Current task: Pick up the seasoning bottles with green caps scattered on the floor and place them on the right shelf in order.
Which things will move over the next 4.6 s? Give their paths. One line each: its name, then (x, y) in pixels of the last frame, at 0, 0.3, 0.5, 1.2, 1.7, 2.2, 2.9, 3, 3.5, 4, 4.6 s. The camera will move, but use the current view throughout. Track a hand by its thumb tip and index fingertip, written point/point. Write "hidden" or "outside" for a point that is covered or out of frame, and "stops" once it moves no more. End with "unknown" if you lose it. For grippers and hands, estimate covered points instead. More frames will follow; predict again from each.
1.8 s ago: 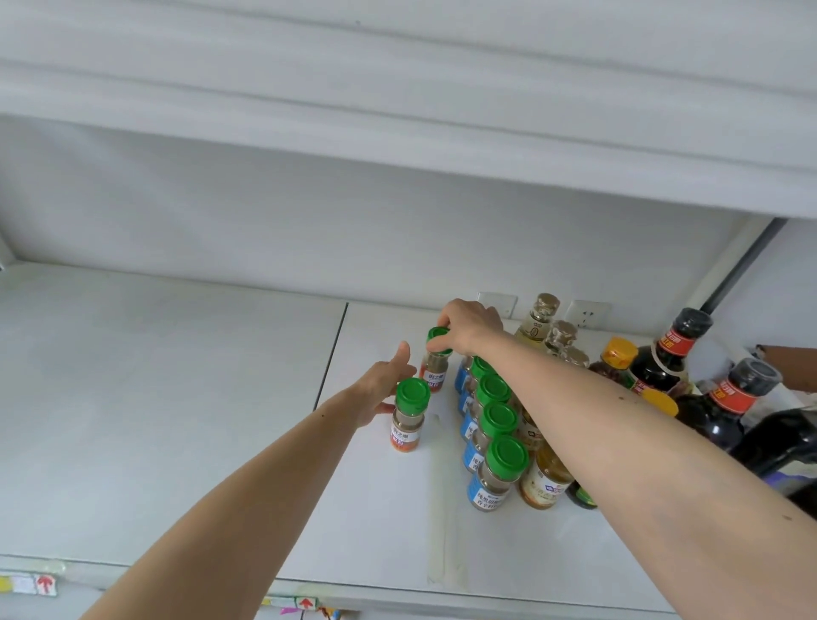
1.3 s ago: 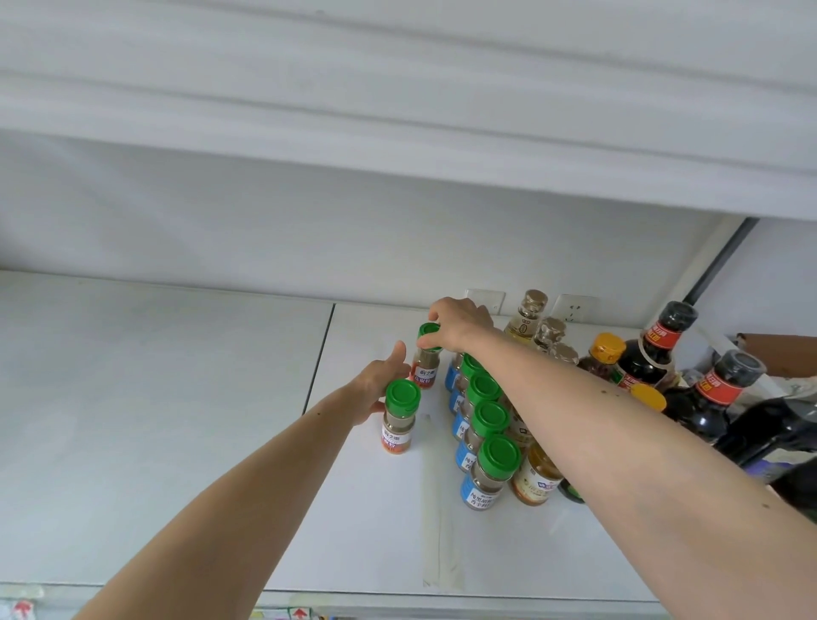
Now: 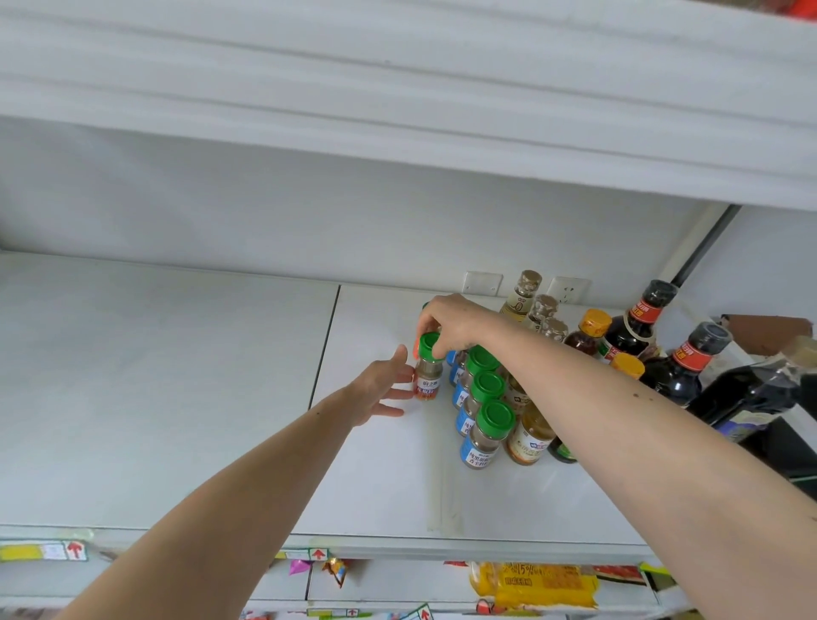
left hand: (404, 346)/(415, 374) (405, 351)/(415, 378) (407, 347)/(415, 372) (410, 339)/(415, 356) (408, 336)/(417, 353) (404, 340)/(405, 359) (421, 429)/(418, 424) (443, 460)/(437, 454) outside outside outside
right hand: (435, 358)/(420, 336) (422, 364)/(418, 335) (430, 356)/(421, 332) (431, 350)/(420, 323) (431, 345)/(421, 321) (436, 336)/(426, 312) (465, 415)/(455, 397) (488, 448)/(477, 425) (594, 597)/(580, 566) outside outside

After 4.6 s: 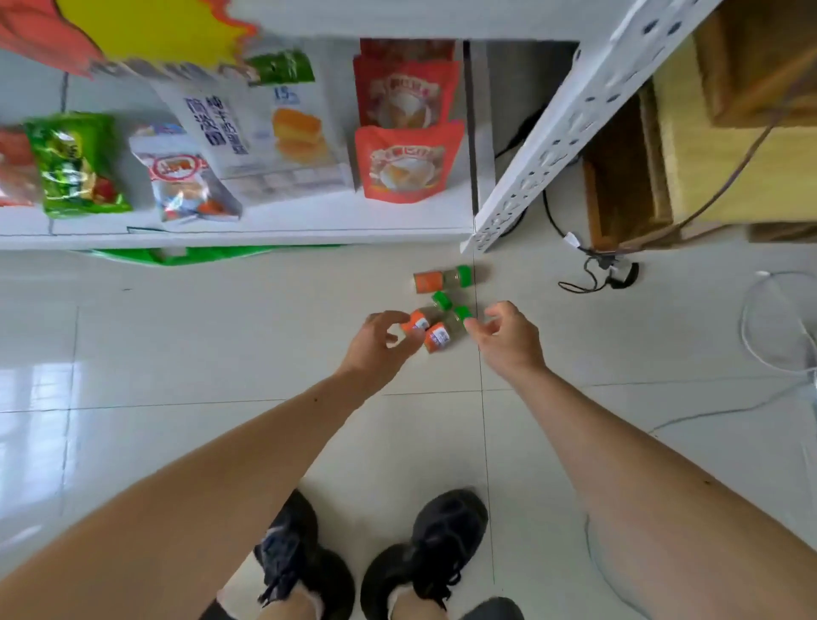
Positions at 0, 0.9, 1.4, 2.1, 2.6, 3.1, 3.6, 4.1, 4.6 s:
green-capped spice jar with orange label: (424, 316) (424, 316) (399, 313) (180, 207) hidden hidden hidden hidden hidden
left hand: (424, 327)/(415, 318) (418, 331)/(411, 317) (398, 337)/(395, 329) (157, 331)/(162, 254) unknown
right hand: (468, 319)/(482, 316) (446, 311)/(461, 323) (464, 307)/(482, 305) (355, 105)/(442, 81) unknown

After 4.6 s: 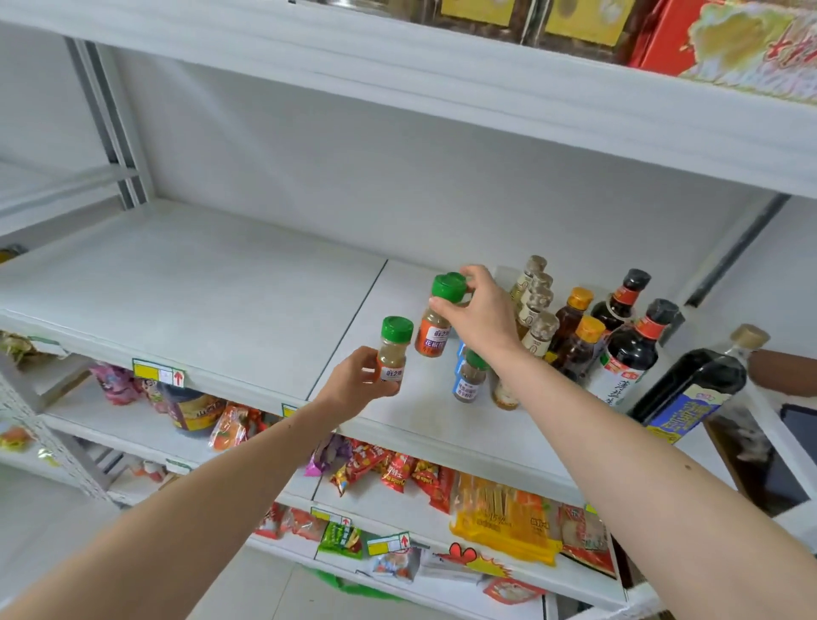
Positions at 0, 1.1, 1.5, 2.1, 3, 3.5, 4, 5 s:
green-capped spice jar with orange label: (438, 318) (441, 335) (439, 329) (438, 324) (442, 314) stops
green-capped spice jar with orange label: (392, 354) (413, 367) (413, 368) (413, 368) (413, 368) (424, 363) (440, 348) (438, 347)
left hand: (396, 390)/(385, 364) (410, 379)/(403, 354) (394, 316)/(403, 333) (416, 304)/(430, 333) (397, 315)/(410, 349) (399, 324)/(414, 360) (420, 322)/(423, 345) (409, 331)/(413, 348)
right hand: (431, 298)/(459, 270) (428, 327)/(452, 311) (430, 320)/(451, 306) (431, 314)/(455, 307) (402, 321)/(425, 325) (419, 349)/(431, 339) (436, 329)/(456, 314) (442, 312)/(464, 314)

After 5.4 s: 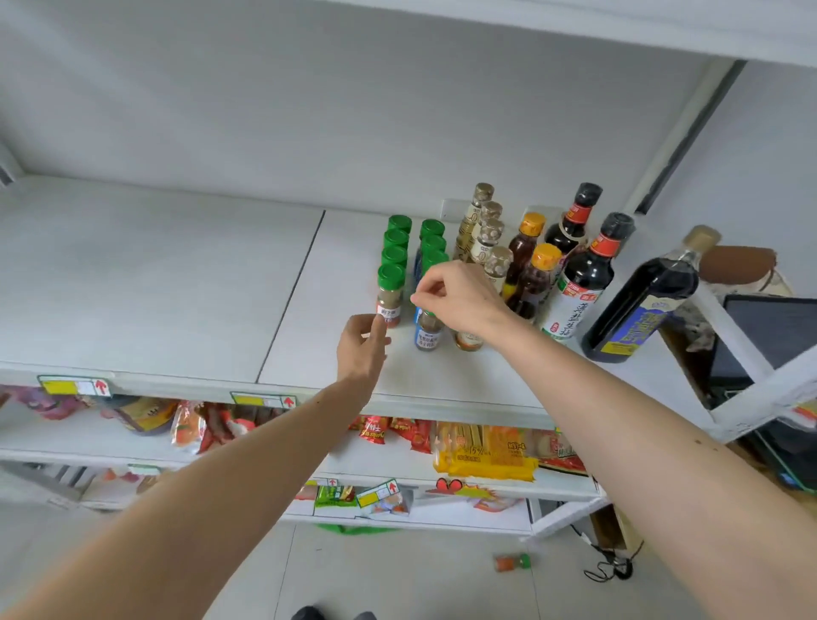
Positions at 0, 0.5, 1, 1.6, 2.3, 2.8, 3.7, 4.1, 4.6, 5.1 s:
green-capped spice jar with orange label: (512, 562) (512, 562) (512, 562) (512, 562) (514, 567) (529, 564) (569, 558) (587, 532) (533, 441) (415, 341)
left hand: (379, 318)/(380, 323) (488, 455)/(484, 451) (511, 541)/(510, 539) (508, 574)/(505, 575) (505, 572)/(503, 570) (517, 577)/(516, 574) (564, 593)/(552, 569) (585, 574)/(567, 539) (522, 489)/(515, 459) (410, 379)/(402, 351)
right hand: (415, 296)/(417, 301) (528, 441)/(525, 443) (572, 536)/(569, 531) (544, 576)/(546, 574) (525, 568)/(525, 565) (539, 553)/(542, 551) (578, 537)/(579, 538) (592, 514)/(594, 487) (552, 419)/(553, 404) (419, 325)/(426, 298)

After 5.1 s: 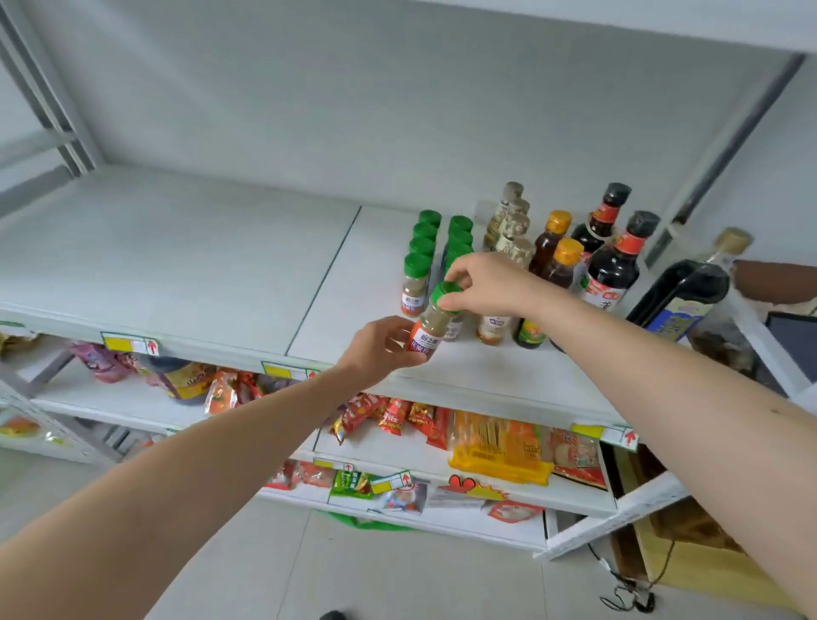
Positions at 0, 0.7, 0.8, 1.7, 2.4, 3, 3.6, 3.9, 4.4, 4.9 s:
green-capped spice jar with orange label: (433, 322) (407, 304) (406, 303) (409, 300) stops
left hand: (425, 358)/(420, 333) (410, 330)/(398, 316) (410, 329)/(396, 315) (416, 324)/(402, 310) (424, 329)/(404, 282) (435, 327)/(420, 282) (433, 328)/(421, 286) (433, 331)/(422, 287) (436, 333)/(405, 290) (448, 355)/(392, 315)
right hand: (436, 304)/(446, 281) (397, 288)/(414, 268) (398, 289)/(413, 271) (402, 289)/(420, 272) (441, 233)/(456, 234) (453, 270)/(477, 271) (458, 293)/(460, 293) (454, 294)/(456, 294) (456, 301)/(462, 304) (494, 336)/(485, 334)

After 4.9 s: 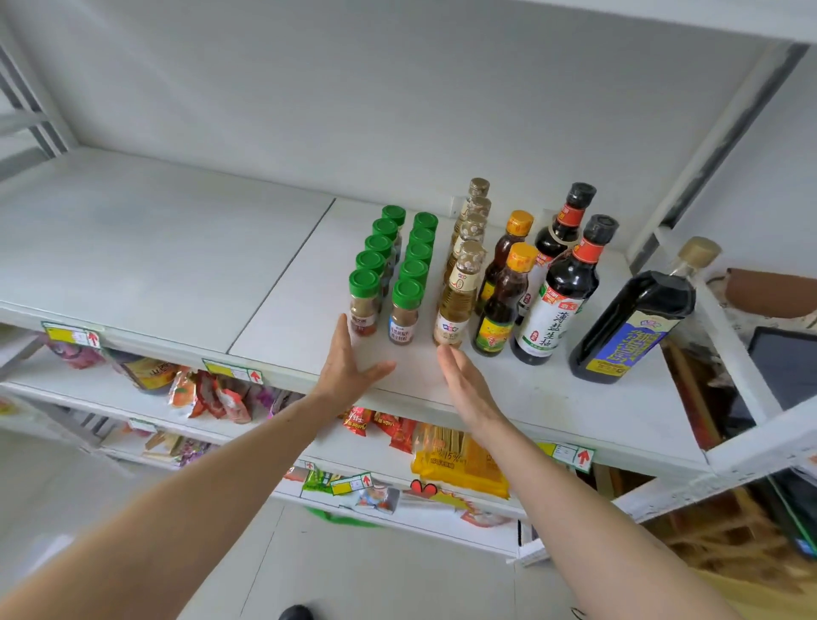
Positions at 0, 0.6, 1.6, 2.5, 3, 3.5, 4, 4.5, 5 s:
left hand: (396, 362)/(343, 317) (464, 370)/(439, 333) (461, 341)/(437, 315) (451, 364)/(430, 340) (469, 374)/(465, 367) (467, 372)/(461, 361) (471, 374)/(465, 361) (527, 382)/(516, 368) (525, 380)/(514, 364)
right hand: (441, 345)/(438, 341) (475, 363)/(504, 349) (474, 343)/(497, 344) (498, 372)/(517, 364) (520, 351)/(561, 344) (517, 353)/(549, 348) (518, 362)/(554, 355) (582, 373)/(633, 373) (575, 361)/(614, 370)

